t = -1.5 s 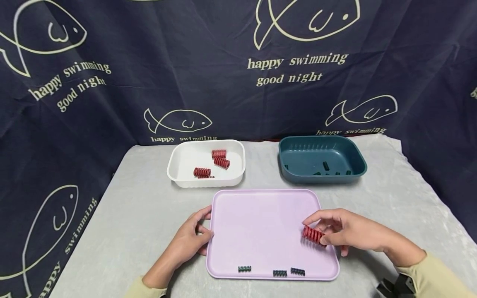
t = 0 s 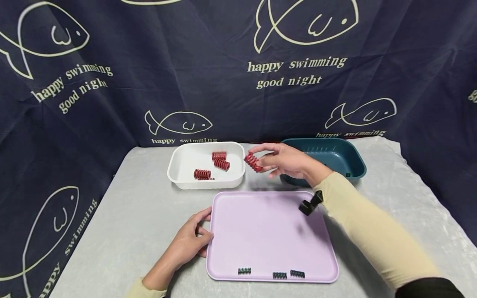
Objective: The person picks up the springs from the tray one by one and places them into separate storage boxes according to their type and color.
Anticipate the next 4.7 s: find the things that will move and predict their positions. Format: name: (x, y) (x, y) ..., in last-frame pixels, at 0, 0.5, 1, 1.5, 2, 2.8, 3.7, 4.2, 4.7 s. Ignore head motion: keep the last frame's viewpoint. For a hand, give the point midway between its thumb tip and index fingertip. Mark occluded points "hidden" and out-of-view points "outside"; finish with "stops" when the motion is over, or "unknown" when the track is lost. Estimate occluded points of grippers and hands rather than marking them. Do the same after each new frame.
large red spring: (253, 162) (221, 159) (214, 164) (214, 170) stops
right hand: (259, 158) (225, 157) (217, 163) (216, 167) (214, 164) (243, 172) (316, 200) (336, 215) (333, 224)

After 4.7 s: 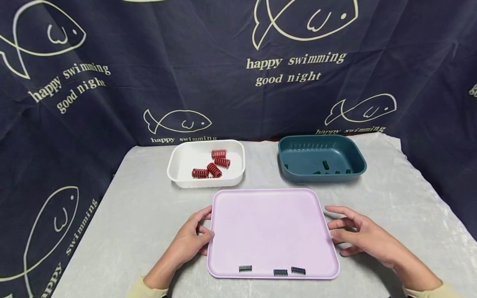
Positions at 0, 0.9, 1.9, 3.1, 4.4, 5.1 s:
small dark green spring: (245, 268) (245, 268) (245, 268) (247, 273) (273, 190) (307, 159)
left hand: (217, 221) (217, 221) (235, 234) (254, 271) (280, 190) (314, 162)

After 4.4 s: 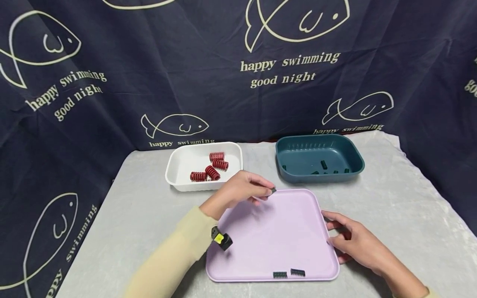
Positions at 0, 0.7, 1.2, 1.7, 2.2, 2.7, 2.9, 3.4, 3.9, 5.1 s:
small dark green spring: (271, 191) (304, 160) (312, 160) hidden hidden hidden hidden (308, 172) stops
left hand: (277, 191) (311, 162) (317, 161) (314, 164) (311, 165) (322, 159) (329, 157) (316, 197) (291, 253) (287, 279)

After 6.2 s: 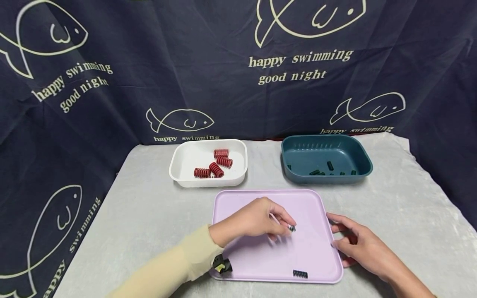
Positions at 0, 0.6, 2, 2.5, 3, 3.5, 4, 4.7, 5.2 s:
small dark green spring: (291, 228) (298, 190) (311, 162) (312, 166) (313, 170) stops
left hand: (296, 233) (304, 193) (317, 163) (315, 157) (318, 157) (340, 163) (326, 224) (309, 269) (312, 276)

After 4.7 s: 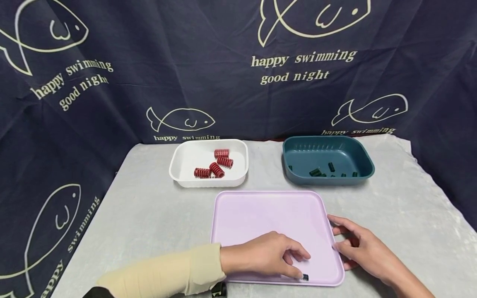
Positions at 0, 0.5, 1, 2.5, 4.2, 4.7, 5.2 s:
small dark green spring: (303, 276) (306, 278) (304, 279) (331, 188) hidden hidden hidden
left hand: (310, 271) (313, 279) (309, 284) (336, 191) unknown

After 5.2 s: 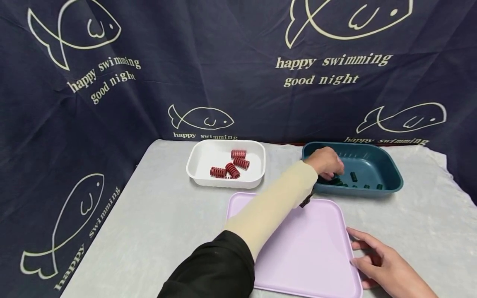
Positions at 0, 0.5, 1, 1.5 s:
left hand: (349, 172) (346, 167) (310, 196) unknown

